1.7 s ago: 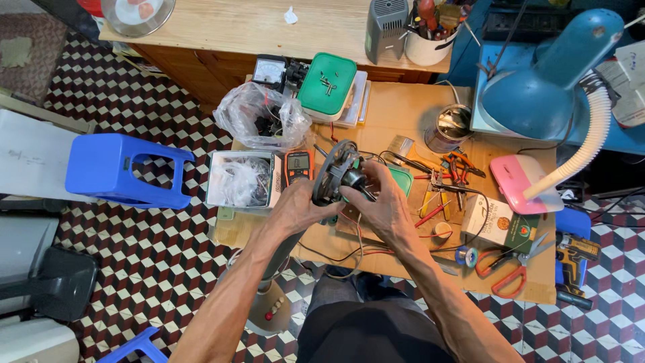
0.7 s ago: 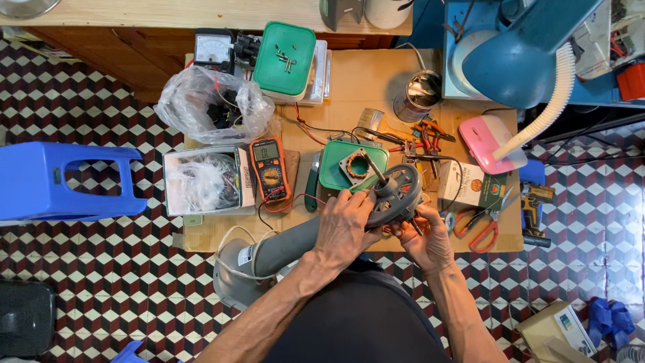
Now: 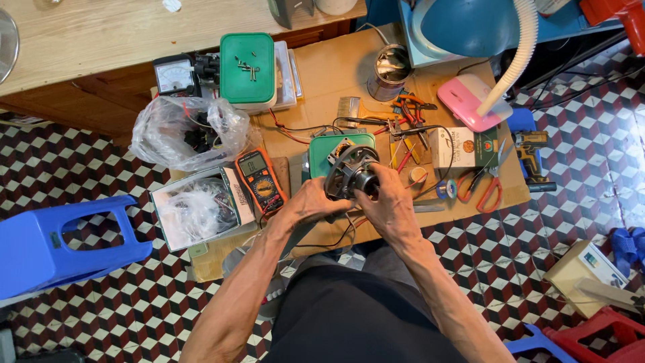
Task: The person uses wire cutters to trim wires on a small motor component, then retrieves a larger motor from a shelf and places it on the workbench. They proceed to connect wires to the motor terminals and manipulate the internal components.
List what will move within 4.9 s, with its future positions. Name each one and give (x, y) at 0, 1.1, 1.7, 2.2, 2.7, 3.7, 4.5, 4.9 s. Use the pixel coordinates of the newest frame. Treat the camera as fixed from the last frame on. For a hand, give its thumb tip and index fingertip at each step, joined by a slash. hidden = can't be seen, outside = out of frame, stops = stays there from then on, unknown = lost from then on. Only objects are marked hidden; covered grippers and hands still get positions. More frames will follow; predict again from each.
grey fan stand with round motor housing: (312, 214) (304, 200) (305, 198) (303, 198) (302, 196) (277, 191) (303, 180) (301, 172)
metal rotor with shaft: (364, 182) (370, 178) (368, 181) (367, 181) (367, 187) (390, 193) (479, 132) (474, 129)
left hand: (350, 204)/(344, 197) (349, 185)/(314, 187) (345, 183)/(322, 189) (348, 183)/(320, 193) (347, 183)/(321, 191) (310, 168)/(298, 177) (313, 172)/(304, 179) (303, 166)/(297, 171)
right hand: (359, 193)/(373, 164) (367, 188)/(382, 175) (364, 193)/(378, 181) (365, 193)/(378, 178) (370, 185)/(375, 187) (391, 206)/(404, 185) (463, 145)/(482, 138) (457, 146)/(479, 136)

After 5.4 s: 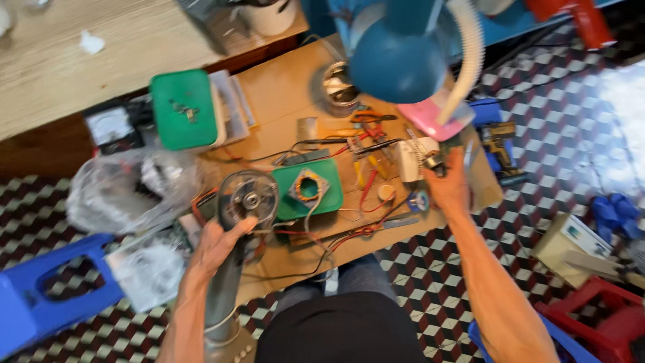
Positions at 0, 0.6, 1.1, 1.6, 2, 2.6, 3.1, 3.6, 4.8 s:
grey fan stand with round motor housing: (232, 257) (214, 282) (214, 276) (239, 254) (257, 246) (268, 242) (268, 242) (268, 242) (270, 237)
left hand: (251, 222)/(250, 223) (230, 239)/(226, 226) (216, 242)/(227, 233) (247, 212)/(254, 210) (261, 204)/(264, 197) (254, 219)/(240, 205) (218, 251)/(231, 235) (235, 218)/(246, 205) (259, 179)/(247, 164)
right hand: (422, 171)/(450, 148) (339, 204)/(340, 195) (317, 254)/(318, 252) (336, 285)/(338, 269) (354, 309)/(344, 294) (275, 273)/(279, 265) (253, 266)/(265, 263) (259, 212)/(258, 210) (277, 181)/(285, 169)

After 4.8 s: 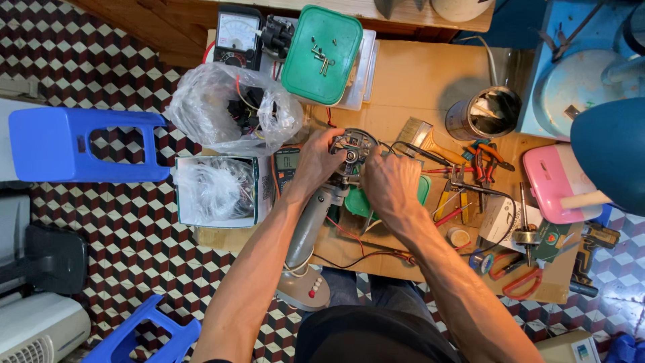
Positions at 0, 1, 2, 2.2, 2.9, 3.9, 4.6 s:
left hand: (344, 152)/(340, 130) (352, 137)/(350, 129) (344, 147)/(347, 138) (346, 147)/(348, 138) (320, 147)/(325, 134) (326, 152)/(329, 140) (327, 152)/(331, 146)
right hand: (365, 167)/(378, 159) (390, 147)/(387, 149) (383, 148)/(381, 152) (379, 147)/(379, 150) (377, 150)/(385, 154) (374, 152)/(380, 149) (359, 149)/(364, 147)

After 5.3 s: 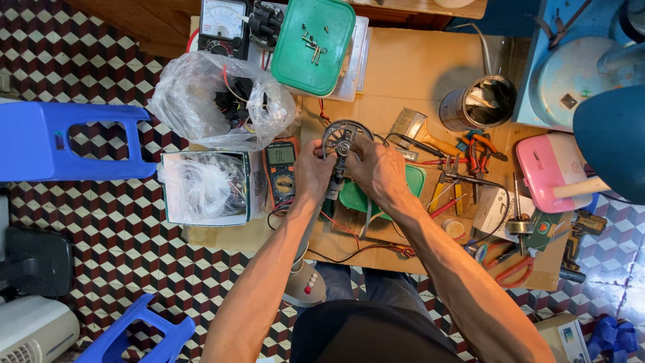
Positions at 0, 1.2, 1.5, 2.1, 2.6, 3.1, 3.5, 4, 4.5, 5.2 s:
grey fan stand with round motor housing: (321, 197) (322, 202) (320, 202) (319, 202) (320, 203) (320, 202) (314, 200) (314, 199) (317, 197) (337, 239)
copper-wound stator with grey cable: hidden (395, 189) (395, 189) (395, 189) (395, 189) (395, 189) (395, 189) (392, 188) (419, 226) (467, 245)
left hand: (333, 155)/(327, 144) (328, 167)/(325, 148) (323, 169)/(319, 157) (321, 162)/(315, 161) (310, 167)/(309, 169) (293, 216)/(283, 212) (308, 143)/(298, 133) (322, 137)/(317, 140) (332, 137)/(311, 131) (346, 210)/(337, 174)
right hand: (348, 154)/(356, 152) (346, 157)/(345, 157) (341, 157)/(342, 159) (368, 126)/(367, 127) (374, 132)/(369, 129) (378, 130)/(374, 125) (405, 217)/(403, 158) (402, 210)/(395, 166) (422, 241)/(447, 204) (458, 249)/(499, 237)

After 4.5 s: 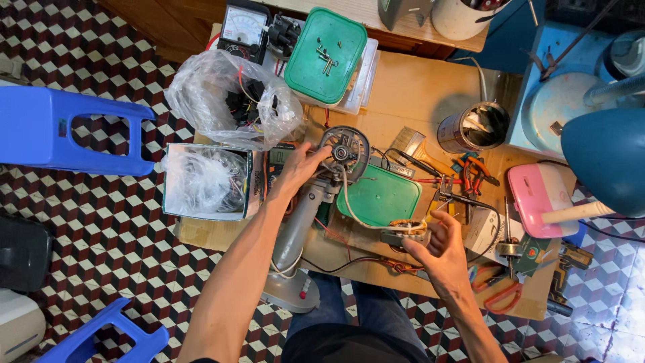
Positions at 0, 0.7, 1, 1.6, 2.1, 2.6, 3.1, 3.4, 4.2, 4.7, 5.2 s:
grey fan stand with round motor housing: (310, 202) (326, 242) (325, 237) (313, 229) (300, 223) (308, 216) (300, 224) (286, 246) (386, 333) (399, 299) (404, 278)
copper-wound stator with grey cable: (405, 232) (448, 250) (436, 252) (386, 206) (357, 197) (355, 194) (358, 200) (364, 230) (504, 329) (532, 307) (531, 282)
left hand: (331, 146)/(312, 140) (338, 214)/(332, 180) (328, 209)/(330, 184) (296, 229)/(305, 204) (295, 180)/(297, 157) (314, 164)/(308, 163) (301, 167)/(289, 169) (293, 195)/(276, 181) (392, 291)/(385, 268) (417, 264)/(408, 236) (423, 237)/(420, 201)
right hand: (407, 244)/(432, 214) (440, 251)/(477, 246) (421, 248)/(463, 240) (376, 197)/(419, 189) (340, 192)/(389, 174) (334, 188)/(385, 175) (336, 195)/(389, 179) (334, 233)/(392, 210) (490, 328)/(561, 310) (513, 305)/(580, 289) (501, 278)/(570, 264)

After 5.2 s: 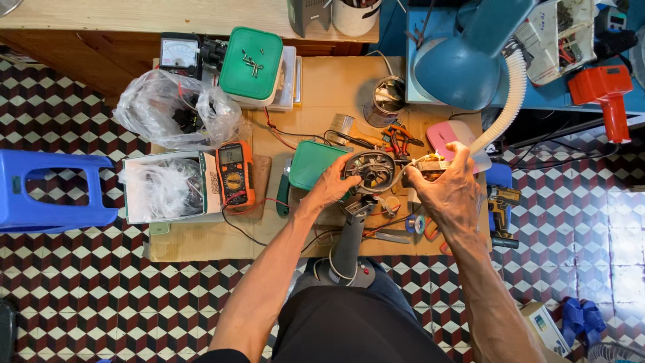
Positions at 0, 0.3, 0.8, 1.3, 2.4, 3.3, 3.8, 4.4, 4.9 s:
grey fan stand with round motor housing: (355, 220) (357, 214) (353, 215) (356, 215) (358, 209) (365, 203) (372, 197) (374, 197) (368, 198)
copper-wound stator with grey cable: (430, 168) (419, 163) (431, 164) (433, 160) (451, 175) (434, 149) (444, 140) (436, 142) (422, 136)
left hand: (359, 178)/(352, 153) (366, 175)/(348, 149) (353, 181)/(337, 162) (359, 194)/(362, 193) (342, 185)/(339, 184) (375, 180)/(353, 174) (382, 166)/(363, 155) (376, 157)/(358, 154) (379, 162)/(359, 156)
right hand: (407, 171)/(451, 145) (400, 165)/(441, 145) (414, 161)/(454, 148) (414, 158)/(454, 144) (430, 177)/(468, 160) (411, 149)/(451, 132) (421, 140)/(460, 127) (413, 145)/(451, 127) (401, 141)/(436, 120)

